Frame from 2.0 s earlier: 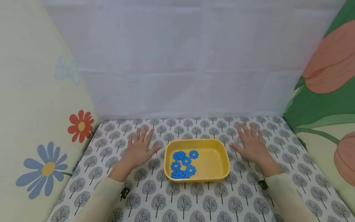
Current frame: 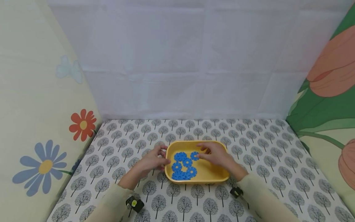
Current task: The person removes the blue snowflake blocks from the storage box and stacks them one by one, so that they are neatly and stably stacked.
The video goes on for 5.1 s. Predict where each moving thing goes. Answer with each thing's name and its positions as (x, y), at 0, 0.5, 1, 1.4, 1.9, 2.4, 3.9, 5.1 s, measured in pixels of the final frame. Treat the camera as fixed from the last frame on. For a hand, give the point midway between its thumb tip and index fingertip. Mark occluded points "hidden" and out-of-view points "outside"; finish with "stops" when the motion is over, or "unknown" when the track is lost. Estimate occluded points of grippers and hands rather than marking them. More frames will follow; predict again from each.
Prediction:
blue snowflake block: (195, 156) (195, 156) (195, 156) (195, 156) (195, 157) (197, 158) (202, 152) (239, 148)
right hand: (185, 149) (183, 154) (183, 155) (182, 156) (182, 157) (183, 158) (189, 152) (225, 147)

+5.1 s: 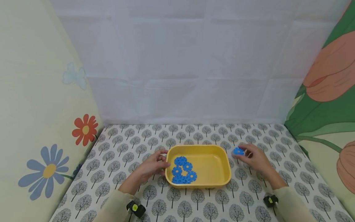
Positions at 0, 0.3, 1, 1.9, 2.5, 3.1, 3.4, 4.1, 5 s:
right hand: (225, 151) (226, 152) (226, 157) (209, 149) (196, 153) (186, 159) (183, 163) (179, 173) (179, 176)

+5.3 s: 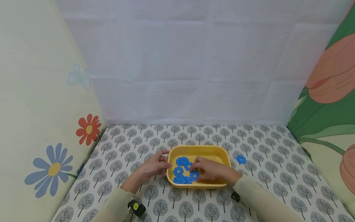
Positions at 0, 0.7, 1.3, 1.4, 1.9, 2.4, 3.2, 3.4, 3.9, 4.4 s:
blue snowflake block: (195, 176) (197, 171) (206, 161) (209, 159) (223, 155) (234, 152) (242, 154) (242, 156) stops
right hand: (181, 176) (183, 171) (193, 161) (196, 160) (209, 156) (221, 152) (227, 153) (228, 155) (227, 157) (227, 159)

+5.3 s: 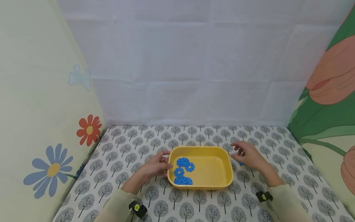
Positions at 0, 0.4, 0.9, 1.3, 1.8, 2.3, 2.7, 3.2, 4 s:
right hand: (219, 150) (209, 150) (196, 154) (188, 160) (180, 165) (175, 173) (175, 179) stops

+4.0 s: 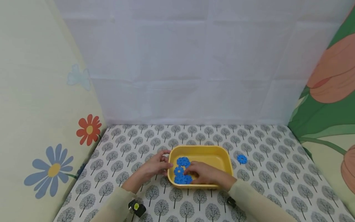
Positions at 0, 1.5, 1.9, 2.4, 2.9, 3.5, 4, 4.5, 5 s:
blue snowflake block: (187, 179) (188, 178) (189, 178) (190, 176) (192, 173) (196, 169) (204, 163) (218, 156) (234, 152)
right hand: (176, 178) (175, 178) (175, 178) (178, 174) (178, 172) (184, 168) (191, 163) (205, 157) (221, 153)

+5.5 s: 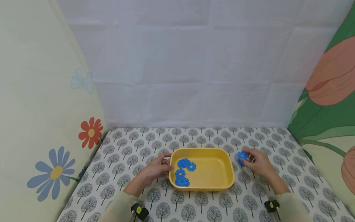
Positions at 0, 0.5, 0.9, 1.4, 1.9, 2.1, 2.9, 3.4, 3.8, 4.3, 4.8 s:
right hand: (229, 154) (230, 157) (230, 159) (230, 160) (230, 160) (230, 160) (208, 155) (193, 158) (184, 162) (175, 168) (170, 175)

